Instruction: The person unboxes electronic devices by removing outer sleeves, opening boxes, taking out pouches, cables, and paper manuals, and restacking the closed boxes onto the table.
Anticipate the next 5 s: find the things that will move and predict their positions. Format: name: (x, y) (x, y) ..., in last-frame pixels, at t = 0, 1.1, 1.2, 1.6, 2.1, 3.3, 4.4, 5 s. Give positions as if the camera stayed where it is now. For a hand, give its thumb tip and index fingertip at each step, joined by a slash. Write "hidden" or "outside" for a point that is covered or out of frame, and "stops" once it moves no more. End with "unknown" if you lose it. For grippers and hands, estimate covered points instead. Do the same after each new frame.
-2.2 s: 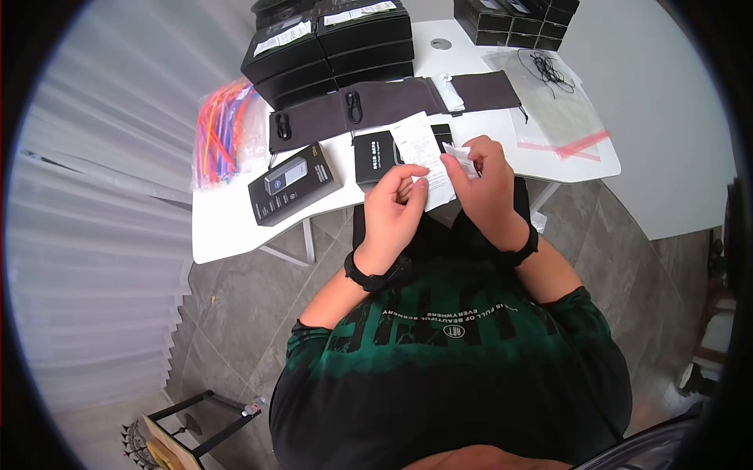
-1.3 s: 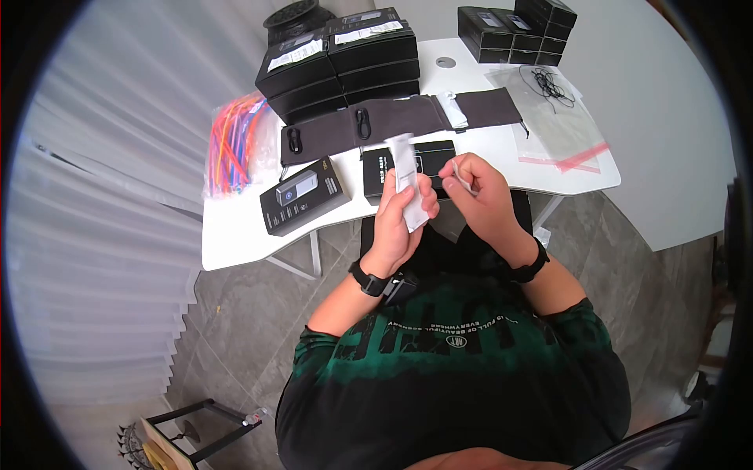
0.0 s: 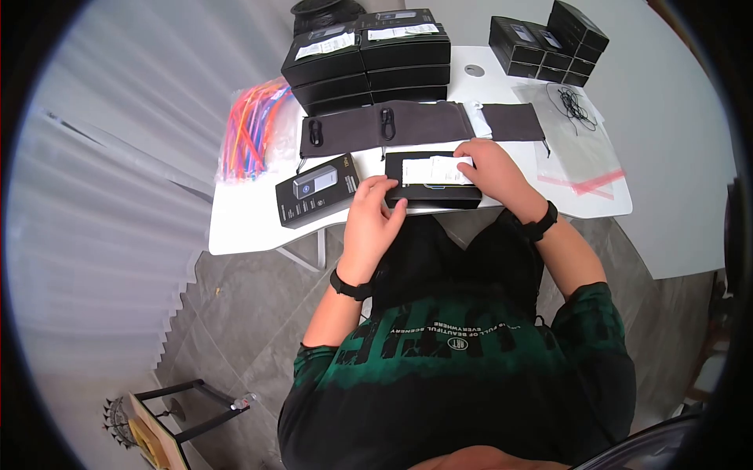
white folded paper manual: (437, 172) (440, 167) (459, 150) (510, 73) (480, 74) (486, 76) stops
black inner box: (432, 183) (441, 172) (460, 156) (512, 80) (485, 80) (484, 86) stops
black printed box sleeve: (318, 190) (318, 190) (318, 190) (323, 187) (319, 194) (510, 21) (463, 53) (474, 53)
left hand: (402, 202)/(393, 183) (404, 219)/(398, 199) (400, 218)/(394, 196) (313, 215)/(297, 185) (303, 230)/(284, 170) (387, 196)/(382, 173) (352, 203)/(355, 202) (351, 204)/(355, 201)
right hand: (462, 164)/(460, 157) (470, 190)/(437, 146) (487, 174)/(457, 131) (534, 97)/(519, 67) (502, 91)/(488, 68) (540, 46)/(524, 14) (487, 67)/(471, 49) (504, 44)/(520, 29)

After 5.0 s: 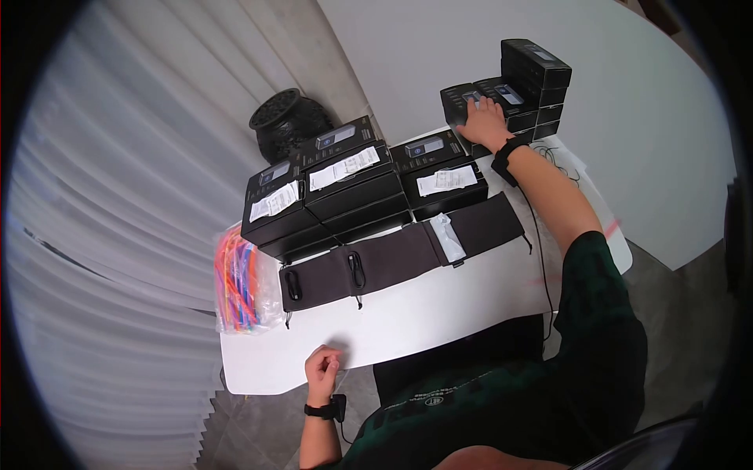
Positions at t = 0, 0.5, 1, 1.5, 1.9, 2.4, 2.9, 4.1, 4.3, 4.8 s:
black printed box sleeve: (468, 105) (463, 107) (469, 94) (401, 336) (397, 328) (398, 331) (312, 344) (306, 343) stops
black inner box: hidden hidden hidden hidden hidden hidden (390, 358) (398, 376) (391, 385) (388, 383)
left hand: (338, 360)/(341, 355) (338, 360)/(340, 355) (336, 359)/(339, 354) (354, 361)/(353, 346) (359, 354)/(352, 343) (353, 356)/(350, 337) (279, 365)/(276, 350) (306, 366)/(265, 354) (373, 377)/(358, 349) (382, 371)/(382, 338)
right hand: (459, 126)/(473, 98) (462, 131)/(469, 105) (488, 132)/(487, 95) (438, 361)/(407, 350) (444, 354)/(434, 299) (448, 353)/(430, 298) (451, 352)/(433, 298) (452, 351)/(424, 321) (445, 355)/(424, 334) (440, 360)/(431, 350)

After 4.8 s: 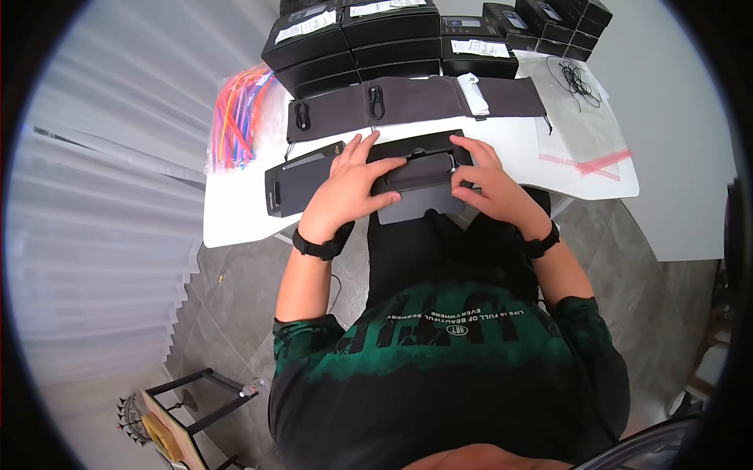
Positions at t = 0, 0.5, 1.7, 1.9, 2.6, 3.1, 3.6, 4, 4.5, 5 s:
gray drawstring pouch: (419, 172) (419, 172) (414, 165) (432, 142) (427, 176) (420, 194) (433, 199) (456, 182) (500, 131) (481, 79)
coiled black cable: hidden hidden hidden hidden hidden hidden hidden hidden (481, 240) (515, 202)
left hand: (394, 198)/(401, 158) (388, 201)/(388, 130) (392, 197)/(392, 124) (402, 187)/(388, 111) (393, 172)/(404, 147) (360, 206)/(384, 189) (374, 191)/(374, 215) (450, 116)/(412, 136) (477, 53)/(465, 76) (451, 17)/(474, 16)
right hand: (460, 196)/(452, 182) (474, 160)/(472, 142) (448, 161)/(449, 155) (468, 146)/(469, 136) (455, 184)/(438, 168) (482, 170)/(466, 164) (512, 180)/(486, 159) (498, 191)/(466, 169) (487, 208)/(467, 198) (519, 161)/(487, 163)

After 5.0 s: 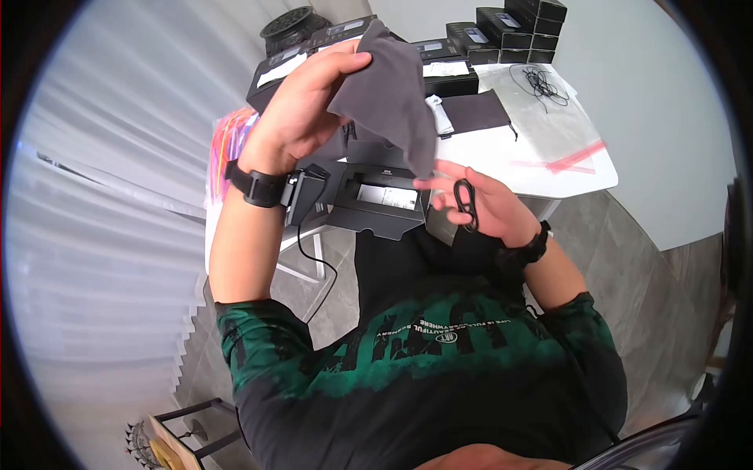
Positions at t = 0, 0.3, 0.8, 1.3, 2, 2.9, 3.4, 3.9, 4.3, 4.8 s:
gray drawstring pouch: (391, 100) (447, 106) (492, 106) (493, 101) (506, 92) (468, 108) (464, 112) stops
coiled black cable: (466, 204) (515, 169) (584, 121) (554, 74) (564, 114) (516, 89) (499, 89) (502, 89) (445, 109) (436, 112)
left hand: (361, 55)/(390, 47) (379, 70)/(388, 70) (416, 88)/(430, 74) (512, 70)/(504, 61) (511, 42)/(508, 56) (429, 106)/(427, 100) (427, 109)/(422, 103) (434, 126)/(438, 119) (381, 120)/(383, 106) (359, 242)/(361, 218)
right hand: (464, 167)/(436, 174) (517, 129)/(500, 110) (562, 115)/(548, 94) (525, 79)/(517, 51) (550, 119)/(535, 103) (508, 96)/(499, 89) (499, 109)/(493, 98) (499, 96)/(489, 79) (438, 98)/(438, 97) (429, 101)/(439, 100)

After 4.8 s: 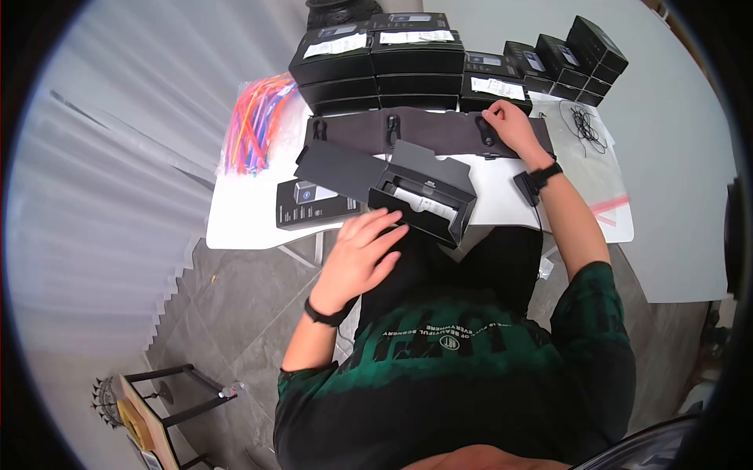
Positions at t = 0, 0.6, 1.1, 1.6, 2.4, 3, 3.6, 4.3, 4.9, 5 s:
black inner box: (425, 202) (423, 204) (421, 203) (415, 211) (415, 203) (424, 203) (426, 204) (445, 208) (450, 205) (453, 206)
white folded paper manual: (425, 206) (425, 206) (425, 206) (418, 205) (490, 159) (472, 220) (472, 238) (487, 231) (502, 233) (504, 233)
left hand: (394, 254)/(403, 230) (406, 244)/(414, 217) (382, 239)/(387, 231) (380, 241)/(387, 234) (385, 232)/(382, 214) (407, 213)/(421, 194) (334, 182)/(300, 157) (366, 173)/(334, 129) (451, 231)/(451, 189) (450, 231)/(452, 190)
right hand: (483, 118)/(491, 119) (460, 206)/(455, 179) (469, 202)/(463, 186) (437, 212)/(401, 201) (470, 184)/(462, 161) (471, 237)/(456, 214) (484, 243)/(477, 240) (496, 237)/(488, 232) (503, 240)/(495, 213) (504, 243)/(495, 211)

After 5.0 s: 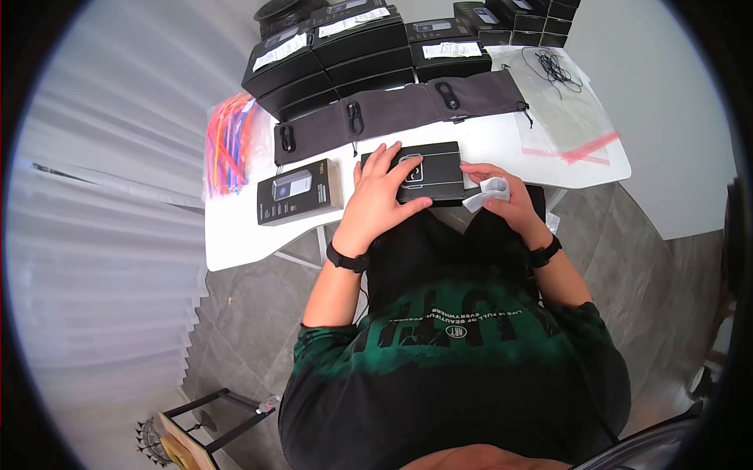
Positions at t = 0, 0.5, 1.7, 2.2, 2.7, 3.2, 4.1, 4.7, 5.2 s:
black inner box: (414, 175) (415, 175) (386, 189) (386, 189) (386, 189) (386, 189) (388, 184) (385, 179) (437, 53)
white folded paper manual: (487, 193) (481, 195) (419, 181) (410, 161) (411, 166) (410, 168) (414, 174) (407, 172) (463, 48)
left hand: (426, 202)/(419, 161) (427, 207)/(424, 169) (411, 178)/(406, 163) (375, 159)/(376, 157) (368, 161)/(372, 157) (377, 181)/(376, 168) (391, 193)/(387, 180) (303, 207)/(296, 193) (255, 214)/(243, 210)
right hand: (485, 202)/(468, 172) (481, 204)/(467, 176) (436, 186)/(429, 157) (439, 161)/(436, 152) (441, 164)/(442, 158) (438, 158)/(433, 153) (444, 183)/(439, 170) (442, 199)/(407, 160) (496, 76)/(462, 40)

